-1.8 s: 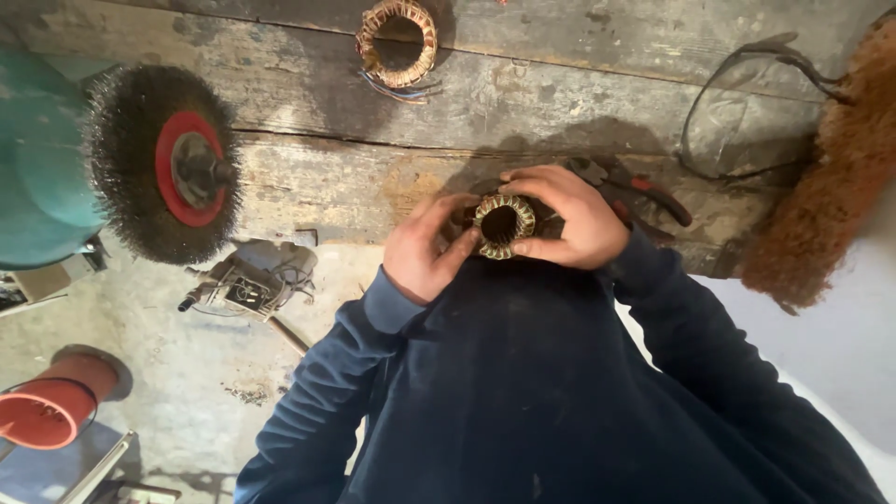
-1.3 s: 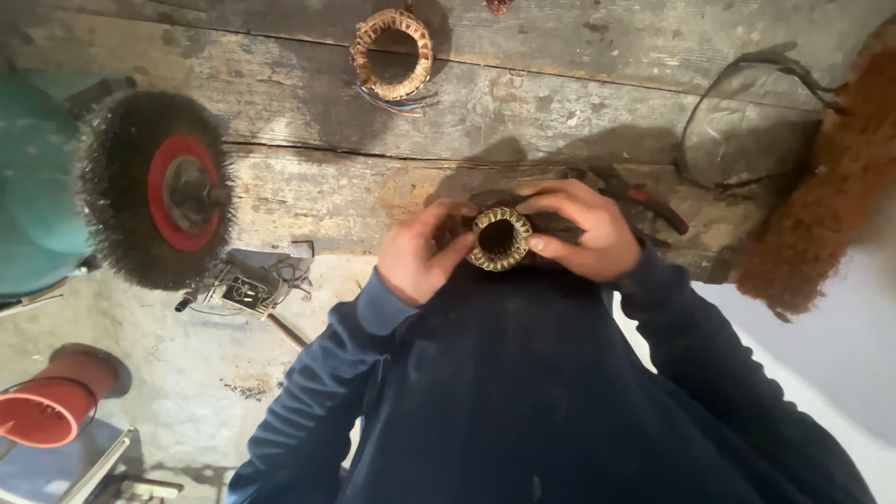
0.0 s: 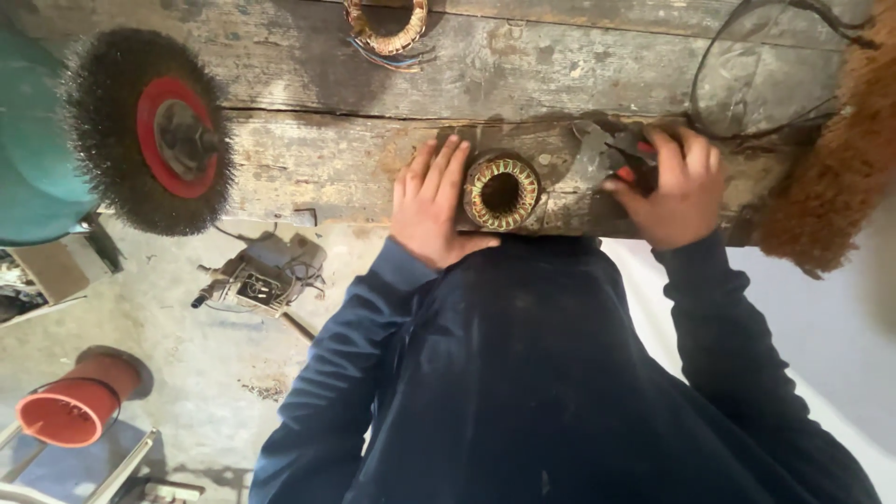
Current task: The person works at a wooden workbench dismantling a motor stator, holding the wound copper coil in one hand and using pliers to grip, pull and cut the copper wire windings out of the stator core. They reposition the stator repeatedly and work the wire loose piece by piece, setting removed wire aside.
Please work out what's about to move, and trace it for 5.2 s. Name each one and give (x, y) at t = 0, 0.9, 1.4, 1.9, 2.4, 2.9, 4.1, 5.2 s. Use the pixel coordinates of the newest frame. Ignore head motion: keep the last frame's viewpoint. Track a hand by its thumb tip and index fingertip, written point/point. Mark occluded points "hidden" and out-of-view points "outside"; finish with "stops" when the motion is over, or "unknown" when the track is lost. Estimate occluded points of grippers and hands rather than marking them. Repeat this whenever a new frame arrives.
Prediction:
copper-wound motor stator: (501, 193) (513, 218) (507, 221) (506, 223) (507, 224) (517, 221) (522, 205) (532, 199)
red and black handled pliers: (633, 158) (629, 202) (592, 191) (587, 195) (586, 196) (598, 201) (598, 260) (608, 175)
left hand: (495, 242)/(461, 144) (483, 241)/(531, 167) (487, 236)/(537, 171) (481, 230)/(539, 172) (489, 223)/(539, 176) (494, 242)/(534, 160) (525, 245)/(522, 150) (539, 224)/(512, 158)
right hand: (608, 183)/(654, 134) (633, 194)/(620, 159) (621, 182)/(591, 146) (615, 182)/(589, 154) (605, 178)/(591, 166) (608, 211)/(606, 185) (614, 294)/(603, 242) (644, 205)/(612, 149)

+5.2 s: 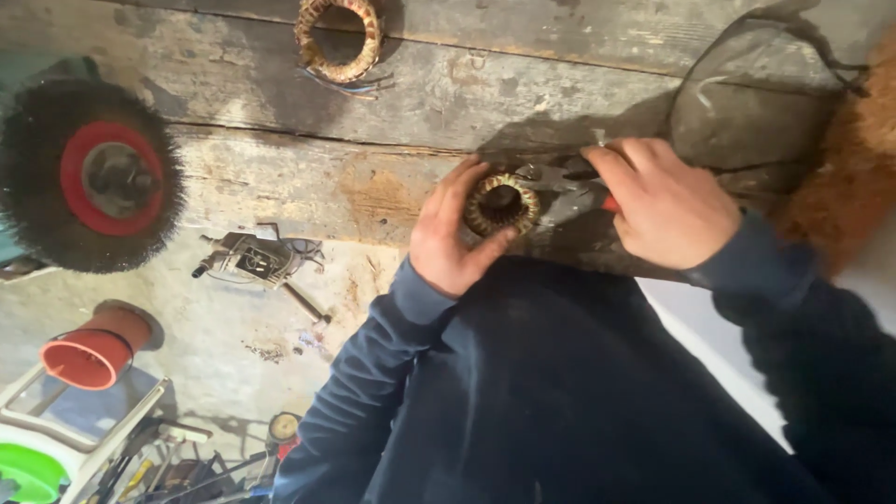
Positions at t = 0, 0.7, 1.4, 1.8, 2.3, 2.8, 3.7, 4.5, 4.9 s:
copper-wound motor stator: (501, 206) (498, 202) (496, 205) (496, 198) (498, 197) (487, 200) stops
red and black handled pliers: (585, 181) (578, 167) (584, 165) (582, 157) (587, 152) (571, 134) (551, 149) (557, 164) (574, 234)
left hand: (509, 230)/(481, 163) (508, 236)/(475, 153) (507, 237)/(476, 157) (505, 232)/(475, 150) (502, 227)/(477, 147) (485, 246)/(489, 145) (501, 235)/(482, 149) stops
right hand: (625, 211)/(594, 150) (633, 183)/(585, 133) (639, 179)/(586, 128) (649, 168)/(588, 121) (631, 153)/(596, 118) (604, 120)/(560, 94) (579, 138)/(543, 106) (591, 161)/(568, 138) (563, 256)/(552, 208)

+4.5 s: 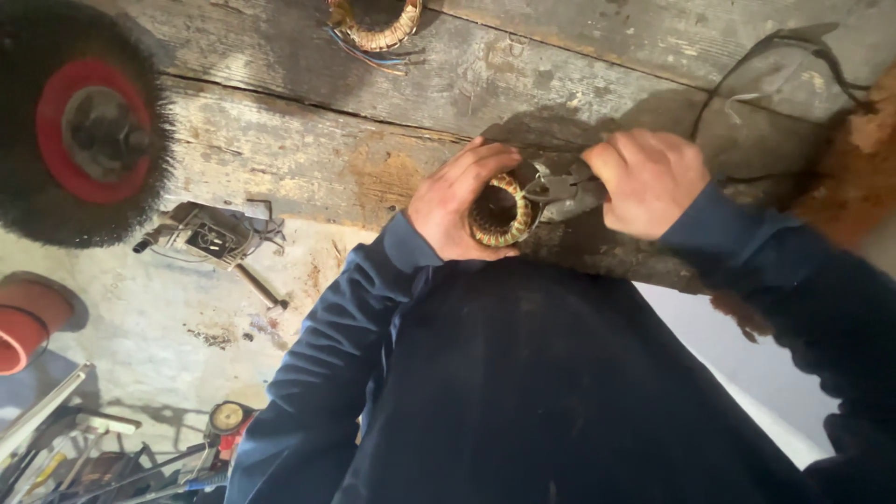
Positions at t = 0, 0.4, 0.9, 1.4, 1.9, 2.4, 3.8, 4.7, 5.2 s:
copper-wound motor stator: (497, 210) (502, 215) (501, 221) (501, 222) (496, 230) (499, 229) (513, 221) (509, 230) (522, 248)
red and black handled pliers: (577, 183) (592, 256) (583, 199) (576, 198) (574, 212) (571, 214) (575, 244) (567, 238) (558, 255)
left hand: (512, 250)/(516, 159) (513, 254)/(513, 162) (509, 260)/(523, 172) (510, 263)/(521, 172) (505, 270)/(519, 182) (505, 271)/(521, 183) (522, 242)/(522, 170) (523, 248)/(517, 181) (531, 261)/(533, 198)
right hand: (609, 185)/(592, 160) (578, 277)/(572, 227) (606, 218)/(598, 168) (605, 220)/(591, 166) (605, 214)/(585, 172) (606, 213)/(590, 183) (587, 265)/(586, 208) (585, 242)/(581, 218) (553, 276)/(569, 241)

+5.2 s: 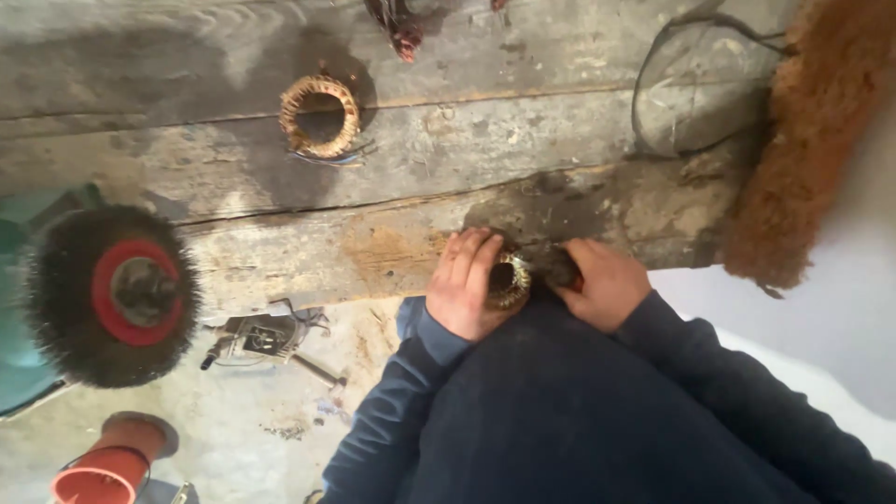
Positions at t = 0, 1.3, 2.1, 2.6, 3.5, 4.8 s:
copper-wound motor stator: (505, 280) (495, 289) (491, 284) (492, 287) (504, 272) (483, 283)
red and black handled pliers: (554, 267) (560, 263) (592, 246) (550, 265) (609, 219) (587, 256)
left hand: (522, 287)/(497, 235) (510, 301)/(492, 249) (510, 298)/(484, 243) (511, 300)/(484, 245) (502, 280)/(516, 259) (442, 278)/(446, 254)
right hand: (556, 288)/(560, 250) (578, 283)/(562, 237) (609, 264)/(600, 218) (580, 273)/(560, 233) (579, 230)/(589, 186) (503, 280)/(509, 256)

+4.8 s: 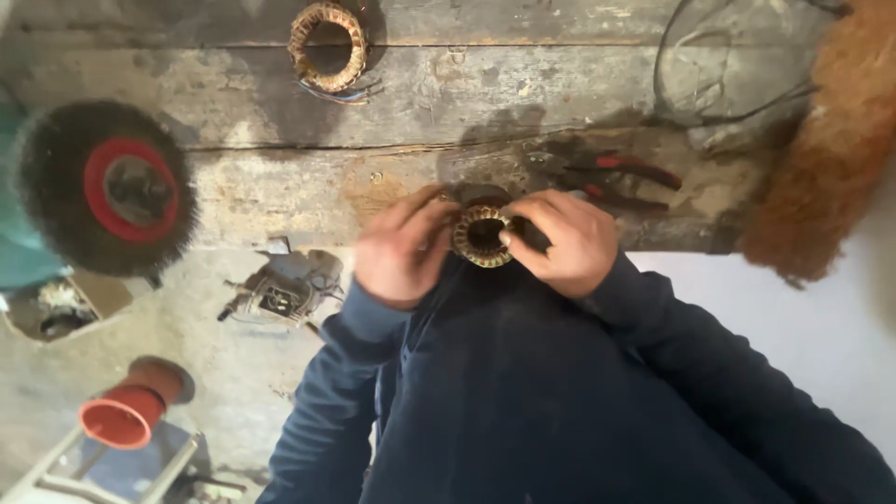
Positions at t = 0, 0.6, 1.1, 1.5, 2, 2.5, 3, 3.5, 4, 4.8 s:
copper-wound motor stator: (484, 234) (463, 241) (459, 246) (474, 241) (470, 243) (461, 246) (462, 249) (463, 247) (469, 245) (476, 232)
red and black handled pliers: (616, 181) (616, 181) (616, 181) (581, 195) (567, 224) (532, 217) (529, 205) (535, 193) (560, 240) (562, 235)
left hand: (442, 224)/(448, 198) (450, 240)/(471, 209) (453, 233)/(461, 199) (507, 281)/(459, 193) (481, 276)/(470, 192) (472, 284)/(474, 209) (470, 289)/(477, 216) (470, 281)/(479, 214) (478, 277)/(485, 212) (480, 224)/(486, 197)
right hand: (506, 233)/(514, 209) (479, 239)/(492, 217) (483, 245)/(481, 211) (567, 205)/(591, 147) (588, 230)/(575, 182) (568, 215)/(533, 168) (559, 201)/(519, 161) (549, 174)/(526, 151) (577, 269)/(550, 234) (571, 261)/(547, 219)

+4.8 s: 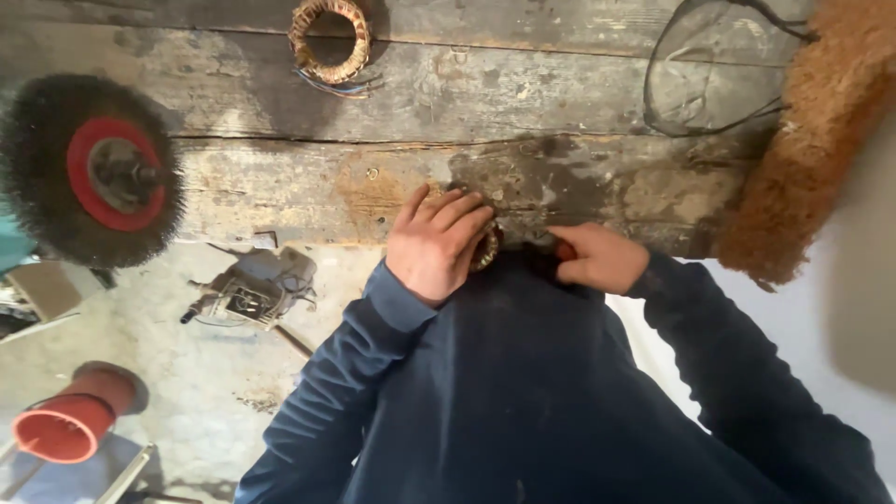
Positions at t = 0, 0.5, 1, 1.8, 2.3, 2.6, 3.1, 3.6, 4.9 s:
copper-wound motor stator: (479, 241) (470, 253) (461, 248) (472, 246) (470, 249) (469, 250) (471, 248) (478, 250) (481, 251)
red and black handled pliers: (552, 249) (608, 204) stops
left hand: (483, 233)/(491, 207) (470, 216)/(472, 202) (451, 240)/(460, 209) (452, 231)/(471, 205) (454, 232)/(469, 208) (460, 233)/(472, 206) (486, 240)/(478, 214) (480, 239)/(484, 213) (486, 251)/(477, 212)
right hand: (561, 273)/(537, 233) (544, 231)/(551, 189) (479, 229)/(483, 216) (501, 219)/(504, 209) (486, 243)/(501, 230) (480, 253)/(486, 249) (525, 236)/(525, 226) (513, 250)/(507, 228) (558, 191)/(563, 177)

